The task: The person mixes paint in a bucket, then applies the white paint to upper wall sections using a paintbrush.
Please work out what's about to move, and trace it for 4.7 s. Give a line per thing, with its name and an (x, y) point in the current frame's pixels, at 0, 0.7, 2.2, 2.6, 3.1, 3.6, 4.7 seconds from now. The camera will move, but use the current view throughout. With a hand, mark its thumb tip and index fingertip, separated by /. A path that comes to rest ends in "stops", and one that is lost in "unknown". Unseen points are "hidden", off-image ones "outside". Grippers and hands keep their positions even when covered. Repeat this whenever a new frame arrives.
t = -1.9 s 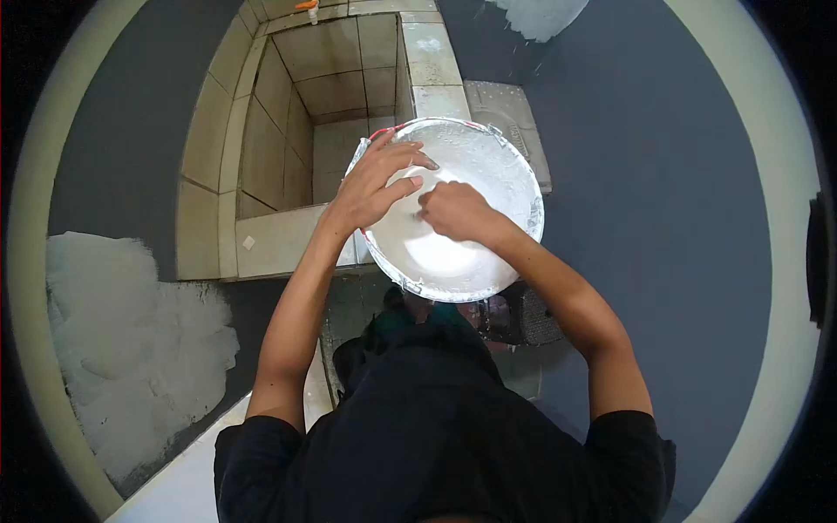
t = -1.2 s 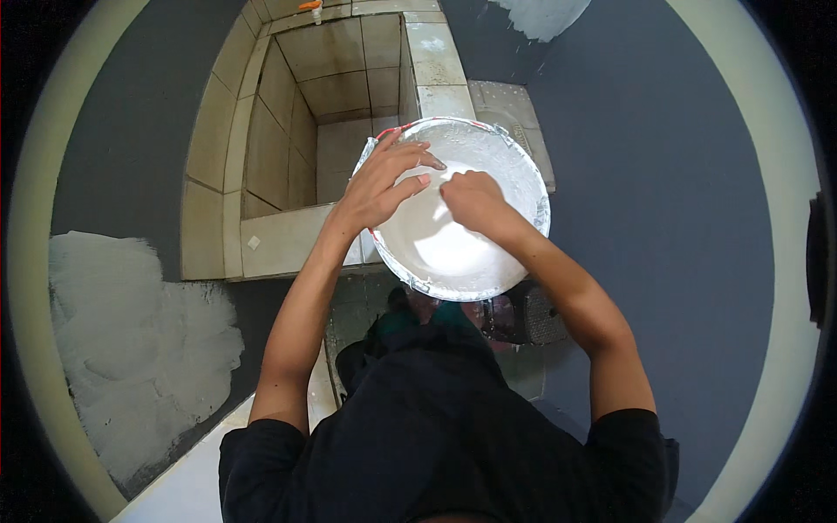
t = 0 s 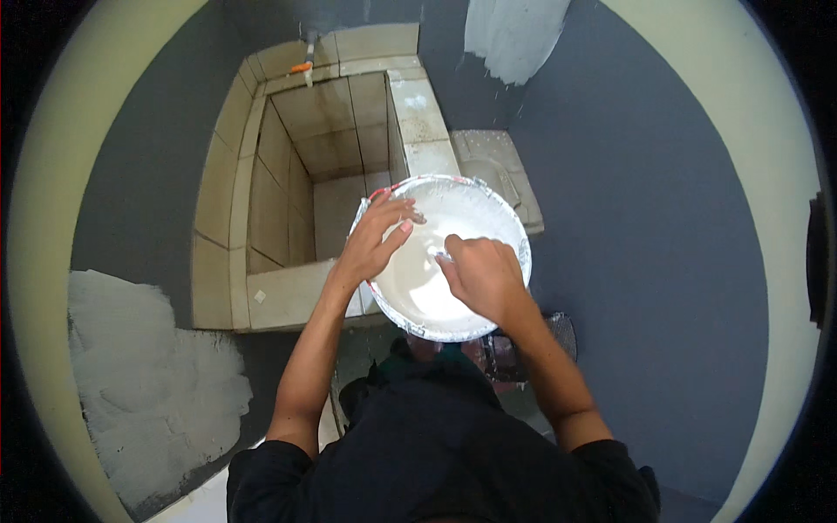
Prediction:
white paint bucket: (446, 258) (506, 313) (457, 297) (448, 283) (452, 283) (433, 281) (429, 274)
paint-covered brush with blue handle: (438, 254) (518, 333) (420, 307) (406, 295) (421, 278) (388, 277) (397, 261)
left hand: (410, 228)/(418, 223) (415, 245)/(403, 222) (365, 274)/(367, 246) (355, 262)/(361, 234) (363, 260)/(370, 225) (339, 260)/(385, 224) (347, 236)/(395, 217)
right hand: (442, 259)/(458, 260) (514, 330)/(527, 328) (426, 293)/(433, 300) (412, 284)/(419, 291) (426, 283)/(425, 276) (385, 280)/(397, 277) (395, 265)/(400, 259)

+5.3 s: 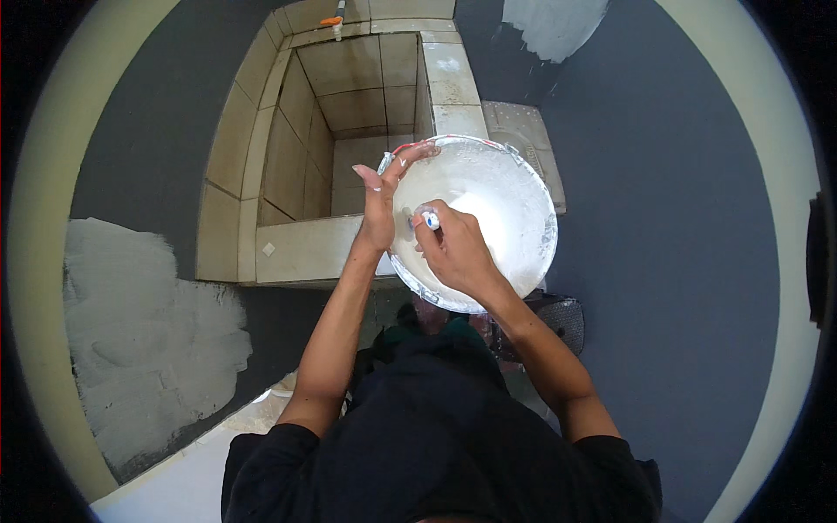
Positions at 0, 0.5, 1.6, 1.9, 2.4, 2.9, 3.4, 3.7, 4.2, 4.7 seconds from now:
white paint bucket: (469, 224) (466, 228) (452, 214) (456, 210) (450, 208) (459, 213) (462, 226) stops
paint-covered brush with blue handle: (421, 220) (415, 202) (397, 215) (406, 210) (419, 200) (396, 227) (427, 221) (389, 235) (432, 226) (408, 234)
left hand: (353, 169)/(429, 149) (356, 174)/(429, 154) (347, 170)/(407, 141) (352, 165)/(411, 138) (341, 165)/(395, 138) (349, 168)/(407, 143) (342, 169)/(410, 146) (341, 170)/(408, 146) (351, 174)/(418, 153) (353, 182)/(414, 159)
right hand: (420, 222)/(422, 220) (437, 210)/(425, 198) (393, 212)/(408, 222) (404, 209)/(412, 215) (431, 186)/(439, 199) (390, 230)/(403, 236) (441, 199)/(448, 213) (385, 241)/(396, 243) (453, 205)/(455, 219) (403, 234)/(411, 239)

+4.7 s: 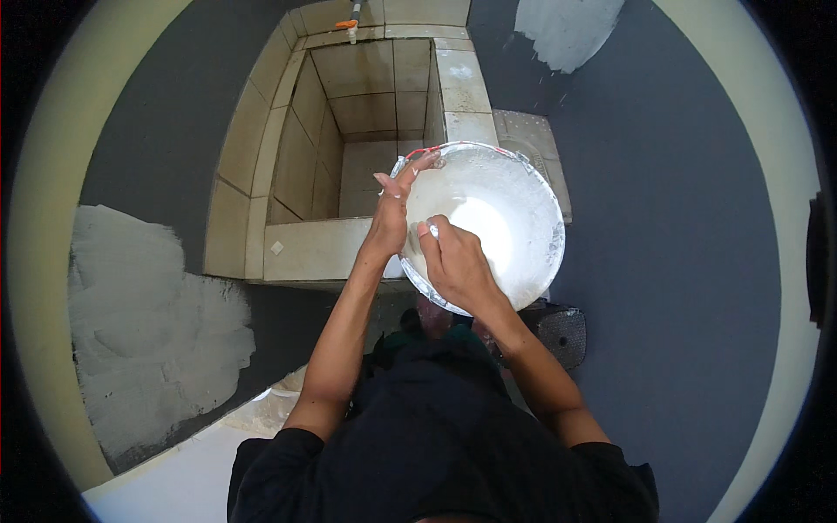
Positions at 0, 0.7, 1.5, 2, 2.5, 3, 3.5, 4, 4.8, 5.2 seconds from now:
white paint bucket: (479, 229) (480, 228) (479, 229) (477, 229) (480, 228) (466, 230) (398, 236) (285, 250) (249, 251) (249, 251)
paint-covered brush with blue handle: (429, 230) (431, 229) (471, 228) (513, 206) (544, 225) (521, 214) (415, 208) (231, 239) (392, 78) (423, 35)
left hand: (379, 177)/(435, 159) (380, 174)/(441, 161) (384, 176)/(444, 165) (395, 162)/(436, 159) (417, 168)/(407, 155) (372, 192)/(386, 180) (243, 250)/(262, 227) (142, 302)/(158, 280) (355, 3)/(353, 10) outside
right hand: (425, 230)/(430, 236) (440, 249)/(432, 234) (489, 206)/(495, 216) (574, 214)/(555, 220) (595, 230)/(582, 233) (581, 219)/(568, 219) (484, 194)/(477, 199) (264, 204)/(266, 218) (442, 79)/(431, 85) (429, 40)/(421, 46)

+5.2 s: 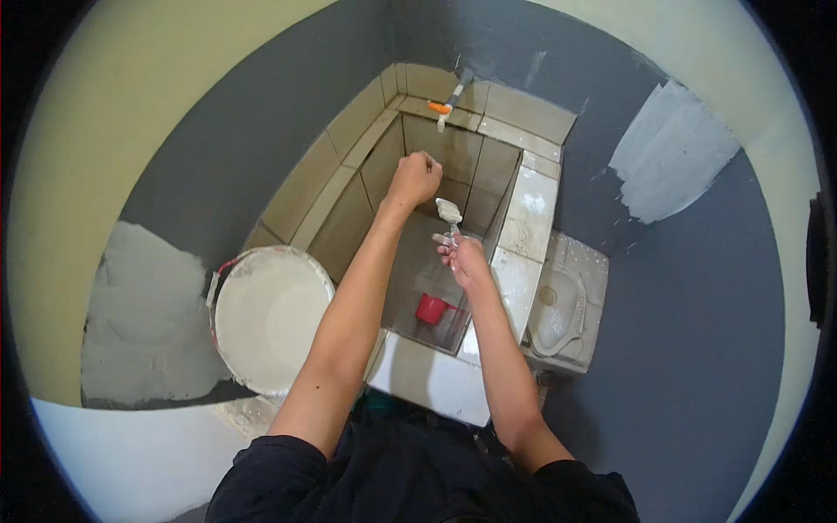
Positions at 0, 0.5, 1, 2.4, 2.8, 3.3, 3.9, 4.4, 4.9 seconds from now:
paint-covered brush with blue handle: (452, 221) (446, 112) (444, 103) (439, 129) (439, 130) (430, 132) (432, 133) stops
orange tap handle: (439, 107) (439, 107) (448, 105) (442, 94) hidden hidden hidden (439, 83) (439, 72)
left hand: (439, 165)/(433, 167) (440, 92)/(439, 94) (449, 79)/(444, 77) (450, 74)/(443, 80) (448, 76)/(439, 82) (443, 76)/(433, 83) (443, 77)/(435, 83) (432, 77)/(427, 87) (439, 131)/(441, 135)
right hand: (456, 230)/(445, 235) (444, 116)/(439, 122) (443, 106)/(438, 110) (435, 137)/(436, 141) (439, 142)/(442, 141) (432, 144)/(434, 141) (432, 140)/(429, 138) (432, 143)/(429, 142) (432, 137)/(431, 134)

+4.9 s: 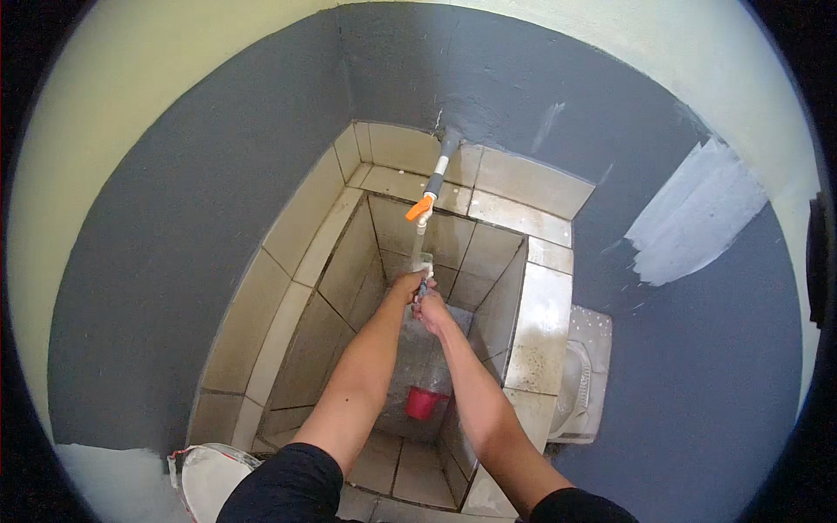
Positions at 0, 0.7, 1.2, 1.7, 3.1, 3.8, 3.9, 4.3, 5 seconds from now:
paint-covered brush with blue handle: (424, 280) (439, 273) (438, 274) (424, 267) (407, 288) (429, 271) (430, 275) (423, 273) (436, 280)
left hand: (425, 269)/(427, 274) (431, 256)/(437, 261) (425, 265)/(424, 269) (417, 254)/(422, 259) (416, 280)/(422, 282) (422, 255)/(434, 258) (429, 260)/(437, 265) (416, 261)/(422, 267) (427, 266)/(433, 271)
right hand: (414, 297)/(412, 293) (423, 288)/(421, 281) (431, 288)/(436, 280) (426, 273)/(426, 281) (418, 304)/(413, 308) (424, 290)/(420, 297) (427, 290)/(424, 298) (422, 287)/(419, 296) (440, 286)/(438, 295)

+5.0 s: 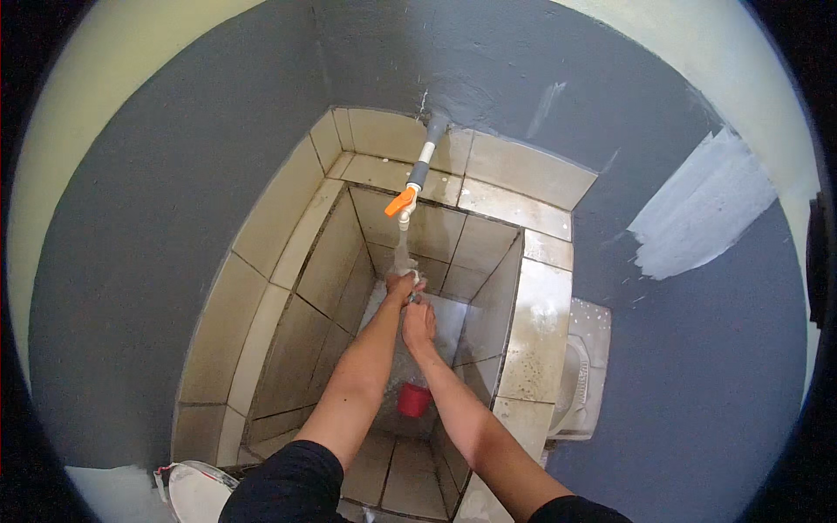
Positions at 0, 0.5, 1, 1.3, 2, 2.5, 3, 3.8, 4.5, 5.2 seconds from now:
paint-covered brush with blue handle: (415, 286) (398, 286) (412, 280) (413, 287) (401, 283) (404, 281) (386, 286) (394, 289) (385, 329) (413, 411)
orange tap handle: (400, 201) (400, 201) (400, 201) (400, 201) (400, 201) (400, 201) (400, 201) (400, 201) (376, 224) (398, 264)
left hand: (406, 268)/(412, 273) (401, 269)/(402, 277) (405, 266)/(411, 272) (408, 267)/(411, 274) (395, 264)/(403, 269) (397, 263)/(406, 269) (382, 270)/(391, 276) (395, 272)/(396, 272) (404, 314)/(396, 325) (416, 409)/(416, 397)
right hand: (416, 298)/(416, 306) (400, 293)/(400, 303) (408, 293)/(407, 304) (405, 296)/(405, 303) (406, 296)/(398, 306) (400, 293)/(394, 308) (402, 283)/(402, 294) (415, 215)/(423, 197) (365, 228)/(392, 230) (452, 419)/(458, 412)

